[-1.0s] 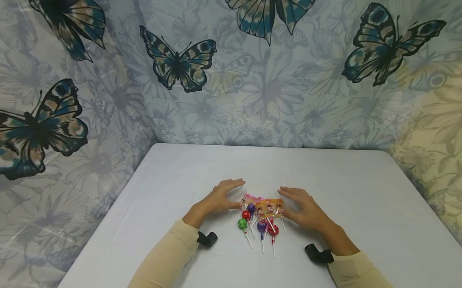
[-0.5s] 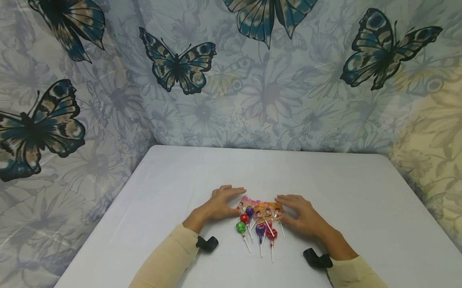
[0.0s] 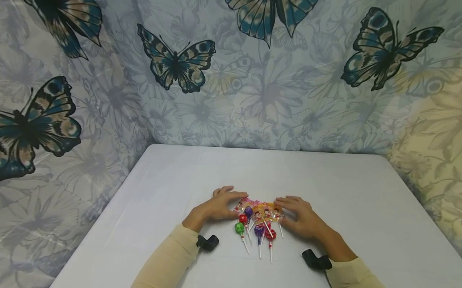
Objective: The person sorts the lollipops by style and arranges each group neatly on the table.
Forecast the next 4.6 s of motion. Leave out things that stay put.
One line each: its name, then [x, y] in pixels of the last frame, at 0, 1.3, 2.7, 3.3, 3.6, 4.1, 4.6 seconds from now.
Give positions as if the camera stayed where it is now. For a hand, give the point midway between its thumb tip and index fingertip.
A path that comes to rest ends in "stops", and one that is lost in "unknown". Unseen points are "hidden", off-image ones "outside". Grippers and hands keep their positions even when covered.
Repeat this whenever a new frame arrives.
flat lollipop in pink wrapper: [244, 206] [240, 199] [234, 168] [229, 167] stops
left hand: [249, 206] [245, 199] [239, 167] [234, 166] stops

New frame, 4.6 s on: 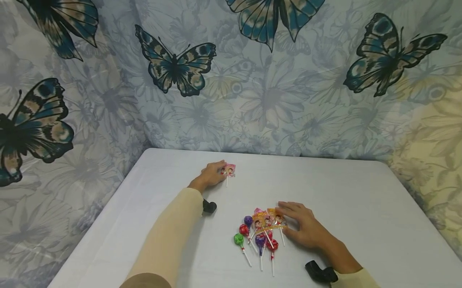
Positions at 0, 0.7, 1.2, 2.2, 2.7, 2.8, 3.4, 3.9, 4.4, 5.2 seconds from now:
flat lollipop in orange wrapper: [278, 218] [277, 219] [277, 218] [282, 213] [276, 196] [275, 193] [265, 176] [255, 174] [251, 172] [250, 172]
right hand: [285, 221] [285, 222] [285, 223] [291, 218] [286, 200] [285, 196] [274, 179] [263, 175] [258, 172] [258, 172]

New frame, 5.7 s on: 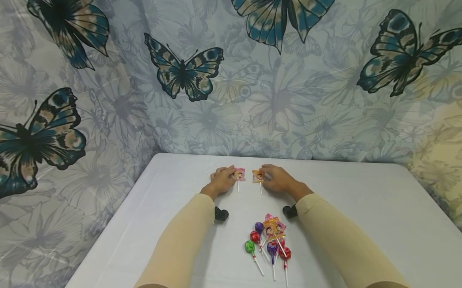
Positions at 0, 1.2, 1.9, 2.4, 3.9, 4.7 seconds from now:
right hand: [268, 177] [281, 189] [285, 208] [281, 222] [280, 233] [280, 231]

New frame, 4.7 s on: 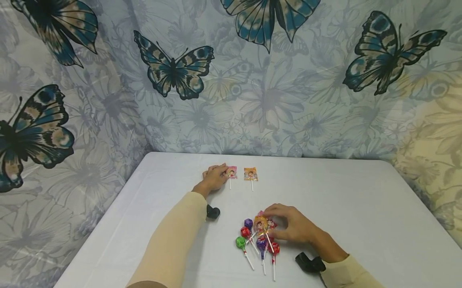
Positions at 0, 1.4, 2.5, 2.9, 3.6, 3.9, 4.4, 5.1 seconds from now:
flat lollipop in orange wrapper: [264, 224] [276, 185] [270, 173] stops
right hand: [270, 226] [285, 187] [278, 173] [278, 174] [278, 175] [277, 175] [277, 174] [282, 173]

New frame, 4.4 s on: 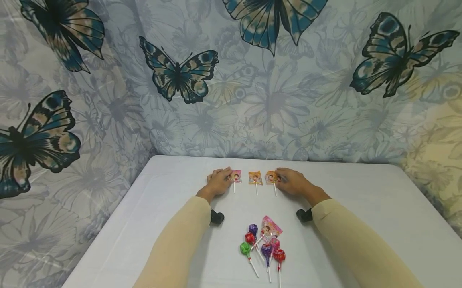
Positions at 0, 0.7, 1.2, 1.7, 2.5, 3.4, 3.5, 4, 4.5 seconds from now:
right hand: [282, 178] [288, 177] [292, 177] [293, 187] [285, 220] [276, 231] stops

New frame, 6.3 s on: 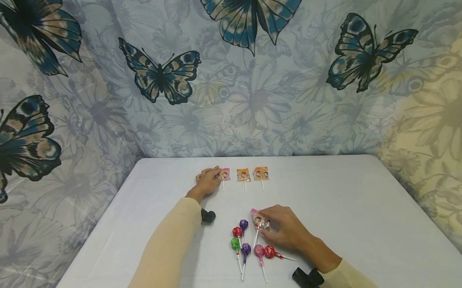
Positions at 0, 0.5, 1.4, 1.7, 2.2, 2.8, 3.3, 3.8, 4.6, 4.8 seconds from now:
flat lollipop in pink wrapper: [260, 220] [273, 200] [283, 173] [281, 172] stops
right hand: [266, 224] [279, 204] [290, 175] [287, 174] [285, 174] [286, 177] [286, 176] [288, 175] stops

